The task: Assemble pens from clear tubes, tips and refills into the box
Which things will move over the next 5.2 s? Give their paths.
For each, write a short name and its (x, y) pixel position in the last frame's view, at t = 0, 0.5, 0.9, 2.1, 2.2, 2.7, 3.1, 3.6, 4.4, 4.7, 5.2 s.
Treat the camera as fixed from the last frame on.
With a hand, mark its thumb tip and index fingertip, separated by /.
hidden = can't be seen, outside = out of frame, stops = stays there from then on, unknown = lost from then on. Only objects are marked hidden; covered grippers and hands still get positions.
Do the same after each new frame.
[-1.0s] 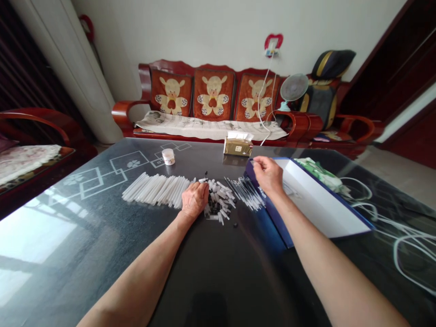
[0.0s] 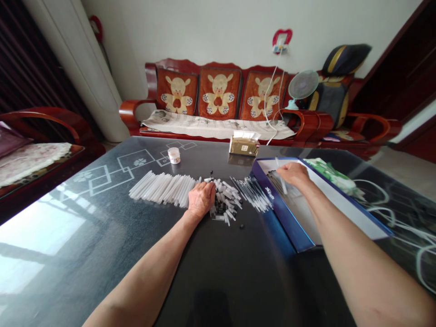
clear pen tube: (280, 175) (238, 180) (230, 183) (206, 190) stops
left hand: (214, 186)/(214, 188) (229, 198)/(227, 185) (219, 190)/(224, 182) (224, 189)/(224, 188) stops
right hand: (279, 171)/(280, 174) (234, 182)/(245, 168) (242, 179)/(240, 179) (226, 190)/(225, 186) (226, 189)/(226, 185) (226, 189)/(226, 186) (227, 191)/(226, 187) (227, 191)/(225, 186) (228, 187)/(225, 190) stops

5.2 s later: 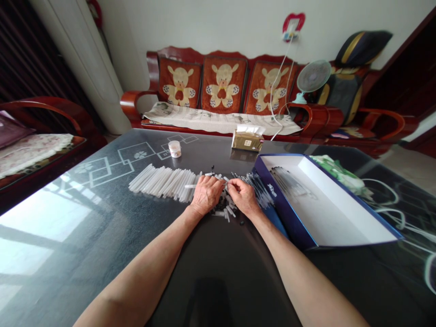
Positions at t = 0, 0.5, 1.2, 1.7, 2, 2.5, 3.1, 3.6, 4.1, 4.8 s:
clear pen tube: (206, 185) (197, 186) (200, 181) (215, 175) (229, 177) (237, 180) (231, 182) (230, 184) (196, 175) hidden
left hand: (225, 186)/(225, 182) (222, 184)/(220, 183) (212, 180)/(218, 174) (218, 183)/(225, 183) (221, 179)/(220, 180) (227, 187)/(229, 182) (229, 187)/(229, 186) (231, 188)/(228, 194) (201, 174)/(199, 174) (214, 185)/(214, 187)
right hand: (229, 185)/(227, 186) (236, 181)/(236, 172) (244, 179)/(243, 180) (245, 184)/(244, 184) (248, 175)/(244, 174) (249, 172)/(250, 170) (238, 173)/(238, 174) (241, 173)/(242, 176) (236, 182)/(234, 178) (235, 183)/(235, 176)

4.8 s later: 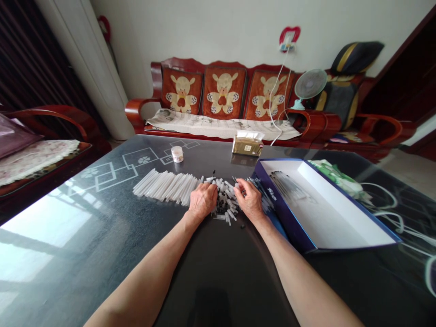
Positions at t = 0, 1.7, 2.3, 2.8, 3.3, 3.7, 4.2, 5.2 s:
clear pen tube: hidden (280, 177) (237, 179) (214, 191) (210, 188) stops
left hand: (216, 189)/(215, 191) (215, 187)/(216, 188) (232, 200)/(233, 183) (226, 192)/(227, 186) (227, 191)/(223, 191) stops
right hand: (236, 187)/(235, 180) (279, 182)/(280, 182) (232, 184)/(245, 167) (234, 187)/(231, 187) (231, 188)/(230, 190) (230, 190)/(230, 186) stops

